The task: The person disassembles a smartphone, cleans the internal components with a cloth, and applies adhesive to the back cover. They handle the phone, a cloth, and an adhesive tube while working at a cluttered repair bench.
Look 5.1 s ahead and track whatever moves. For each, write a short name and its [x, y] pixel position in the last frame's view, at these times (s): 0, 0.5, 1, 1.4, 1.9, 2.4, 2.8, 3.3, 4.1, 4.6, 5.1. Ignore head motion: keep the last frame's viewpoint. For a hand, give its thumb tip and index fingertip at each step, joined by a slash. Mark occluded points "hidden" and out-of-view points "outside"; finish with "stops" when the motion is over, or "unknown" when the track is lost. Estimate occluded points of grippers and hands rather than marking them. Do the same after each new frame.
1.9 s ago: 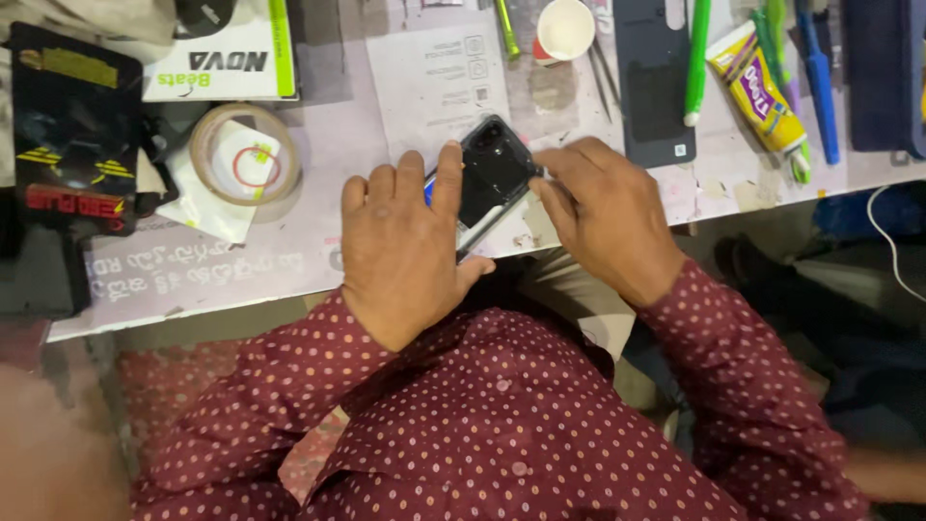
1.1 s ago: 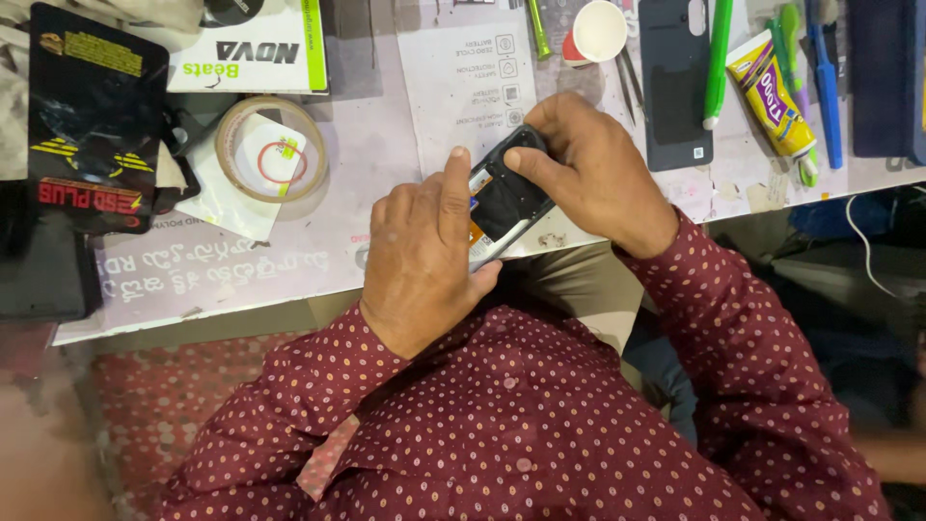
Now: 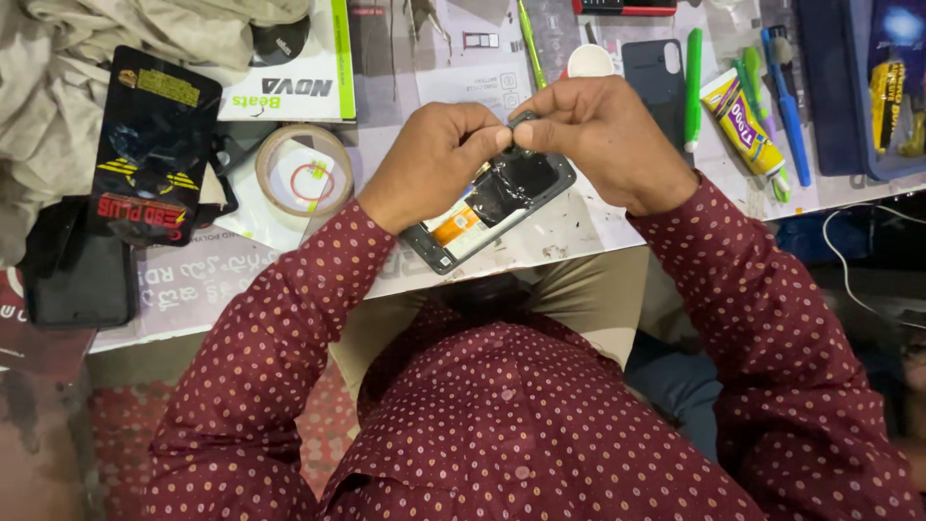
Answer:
smartphone with open back: [486, 197] [510, 149] [441, 194] [456, 204] [444, 180] [449, 157] [420, 115] [444, 108] [484, 122] [521, 145] [502, 175]
left hand: [506, 137]/[500, 149] [516, 206]/[492, 86] [446, 214]/[519, 119] [455, 238]/[521, 152] [423, 197]/[511, 137] [425, 166]/[502, 110] [389, 110]/[459, 52] [419, 81]/[472, 48] [465, 118]/[507, 74] [487, 113]/[482, 69] [474, 103]/[467, 121]
right hand: [523, 138]/[514, 125] [524, 84]/[509, 84] [474, 157]/[476, 131] [489, 190]/[477, 160] [499, 122]/[489, 100] [464, 87]/[448, 63] [480, 161]/[541, 39] [438, 243]/[434, 192] [474, 222]/[487, 138] [520, 211]/[498, 173] [505, 235]/[483, 199]

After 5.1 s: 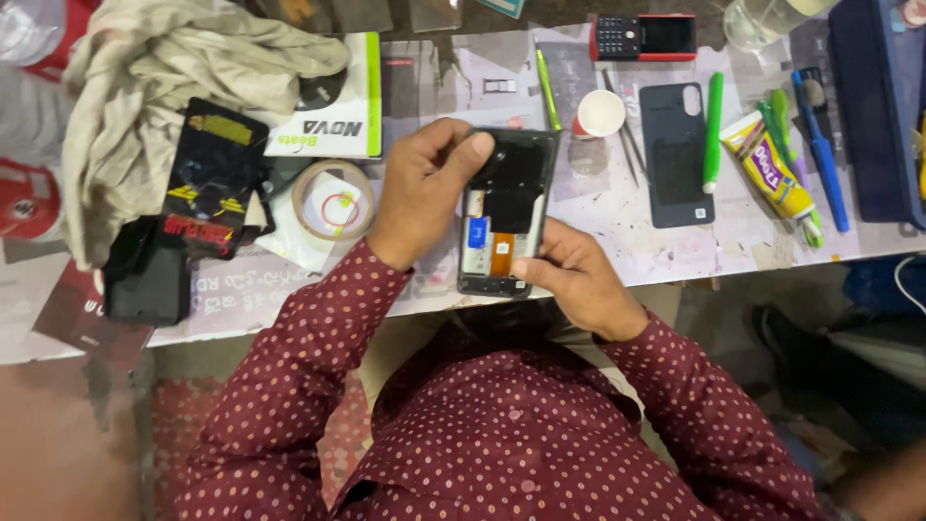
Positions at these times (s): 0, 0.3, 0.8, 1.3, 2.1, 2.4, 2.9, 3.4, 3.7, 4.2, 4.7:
smartphone with open back: [508, 211] [492, 216] [475, 235] [461, 230] [491, 231] [483, 217] [467, 223] stops
phone back cover: [677, 155] [677, 155] [677, 155] [677, 155] [671, 160] [686, 154] [777, 161] [721, 191] [694, 185] [689, 182] [647, 177]
small paper cup: [599, 114] [599, 114] [599, 114] [599, 114] [599, 114] [599, 114] [601, 106] [444, 28] [409, 25] [401, 18] hidden
left hand: [485, 146]/[481, 161] [479, 159]/[481, 165] [481, 185]/[482, 190] [473, 183]/[452, 169] [535, 224]/[510, 189] [560, 241]/[535, 204] [583, 142]/[615, 57] [460, 51]/outside [422, 49]/[395, 31] [416, 48]/[398, 33] [441, 86]/[424, 60]
right hand: [514, 267]/[495, 232] [508, 269]/[492, 241] [710, 187]/[719, 176] [697, 183]/[723, 155] [650, 209]/[715, 170] [681, 201]/[725, 190] [811, 208]/[815, 214] [745, 232]/[748, 237] [724, 227]/[726, 232] [719, 223]/[727, 222] [682, 212]/[688, 213]

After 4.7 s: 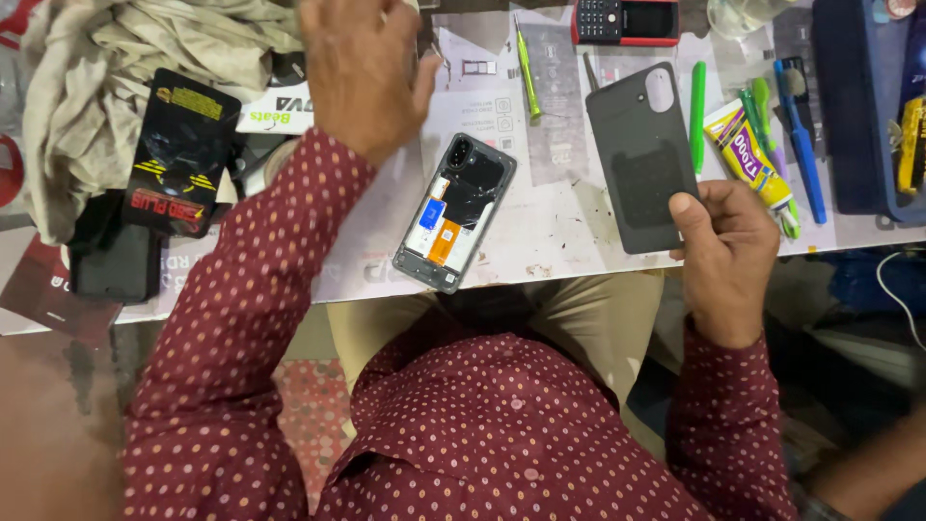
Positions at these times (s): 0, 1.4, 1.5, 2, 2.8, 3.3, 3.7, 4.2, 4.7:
smartphone with open back: [454, 213] [447, 210] [454, 211] [446, 203] [482, 206] [585, 208] [594, 224] [607, 235] [626, 254]
left hand: [427, 61]/[409, 33] [423, 289]/[406, 224] [430, 288]/[410, 223] [427, 285]/[395, 206] [477, 233]/[480, 197] [461, 53]/[464, 50] [471, 53]/[473, 47] [460, 46]/[465, 43] [472, 37]/[478, 38]
right hand: [679, 196]/[685, 196] [480, 182]/[494, 145] [480, 182]/[500, 148] [468, 185]/[495, 131] [504, 148]/[492, 117] [606, 160]/[594, 135] [613, 172]/[599, 144] [633, 181]/[607, 149] [631, 193]/[574, 168]

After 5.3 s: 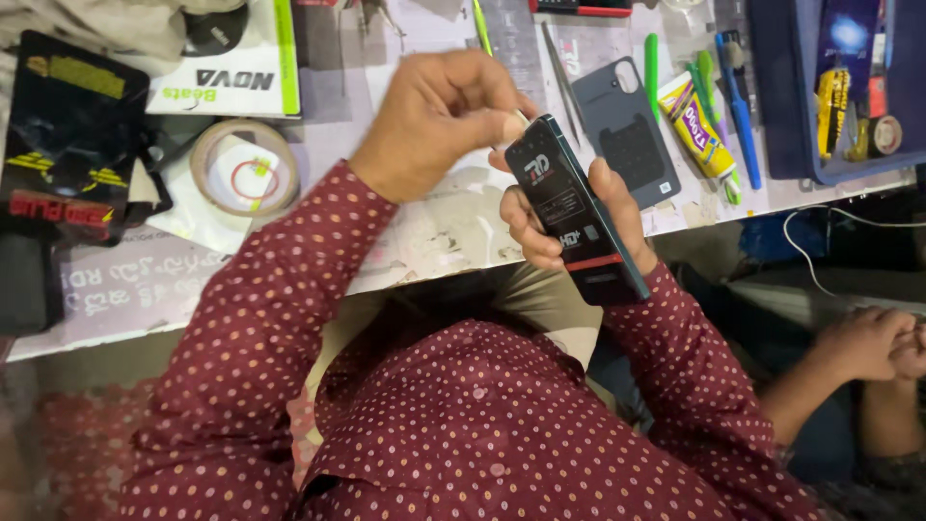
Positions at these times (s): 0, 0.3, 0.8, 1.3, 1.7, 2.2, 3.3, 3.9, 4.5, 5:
smartphone with open back: [576, 211] [561, 208] [527, 226] [567, 241] [576, 262] [560, 255] [545, 248] [557, 244] [541, 245] [546, 241]
small SIM tray: [519, 120] [516, 131] [510, 135] [507, 190] [539, 202] [536, 207] [496, 206] hidden hidden hidden
left hand: [517, 123]/[512, 118] [517, 127]/[507, 131] [512, 131]/[503, 133] [502, 188]/[497, 189] [531, 201]/[528, 205] [526, 205]/[524, 209] [497, 201]/[488, 185] [491, 188]/[525, 153] [501, 186]/[520, 154] [499, 163]/[531, 139]
right hand: [611, 157]/[496, 163] [596, 140]/[487, 173] [553, 193]/[466, 187] [593, 206]/[545, 196] [590, 222]/[548, 215] [575, 235]/[537, 232] [544, 240]/[535, 202] [559, 225]/[542, 189] [545, 227]/[525, 200] [557, 216]/[519, 200]

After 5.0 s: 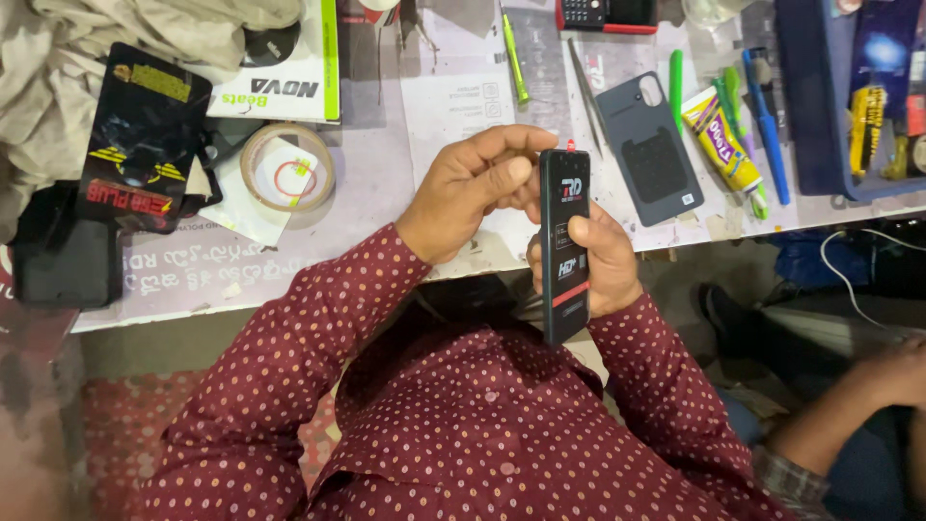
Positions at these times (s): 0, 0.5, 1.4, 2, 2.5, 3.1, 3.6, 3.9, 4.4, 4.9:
smartphone with open back: [566, 245] [562, 221] [478, 170] [447, 192] [451, 188] [455, 180] [447, 159] [431, 143] [408, 120] [408, 120]
phone back cover: [648, 149] [648, 149] [648, 149] [658, 138] [534, 158] [412, 163] [372, 153] [435, 170] [494, 186] [478, 195]
yellow T7000 adhesive tube: [721, 142] [721, 142] [721, 142] [721, 142] [721, 142] [721, 142] [721, 142] [721, 142] [721, 142] [703, 129]
left hand: [522, 164]/[554, 143] [530, 165]/[533, 113] [475, 155]/[479, 139] [444, 179]/[406, 124] [430, 168]/[390, 97] [439, 174]/[425, 108] [369, 177]/[374, 134] [428, 177]/[422, 120] [499, 162]/[502, 164] [489, 188]/[463, 174]
right hand: [577, 220]/[540, 203] [569, 193]/[541, 170] [521, 203]/[518, 168] [652, 188]/[702, 139] [560, 204]/[552, 166] [451, 310]/[452, 224] [439, 248]/[440, 190] [467, 188]/[461, 163] [705, 172]/[728, 143] [725, 188]/[735, 174]

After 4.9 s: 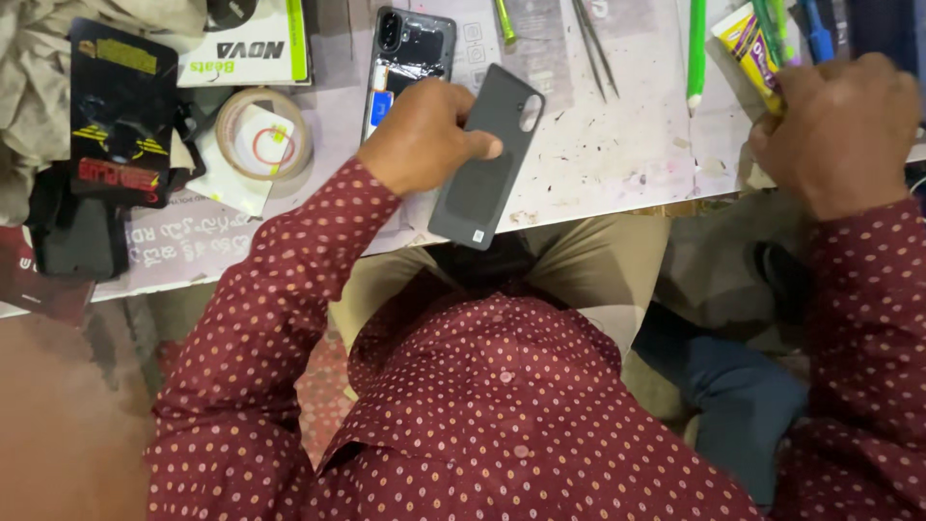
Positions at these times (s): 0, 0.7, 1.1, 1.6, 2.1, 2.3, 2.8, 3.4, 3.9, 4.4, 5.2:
smartphone with open back: [407, 80] [415, 97] [370, 114] stops
phone back cover: [486, 156] [521, 157] [506, 148] [536, 143] stops
yellow T7000 adhesive tube: [752, 55] [698, 13] [652, 9] [808, 62] [719, 25] outside outside [878, 90] [765, 112] [787, 99] [793, 109]
lime green screwdriver: [505, 20] [505, 20] [505, 20] [505, 20] outside outside hidden hidden [761, 37] stops
green pen-shaped cutter: [696, 52] [696, 52] [696, 52] [696, 52] [696, 52] [696, 52] [764, 0] [761, 31] stops
left hand: [496, 149]/[471, 136] [440, 136]/[401, 81] [514, 203]/[494, 152] [553, 33]/outside outside [525, 0]/outside [722, 44]/[719, 3] [623, 118]/[618, 102] [534, 459]/[537, 421] outside [246, 496]/outside
right hand: [782, 125]/[795, 105] [652, 63]/[677, 5] [635, 35]/outside [778, 97]/[741, 96] [651, 74]/[682, 29] [624, 33]/[632, 12] [773, 42]/[810, 29] [855, 93]/[799, 80] [761, 104]/[740, 123] [830, 80]/[760, 102] [812, 102]/[772, 105]

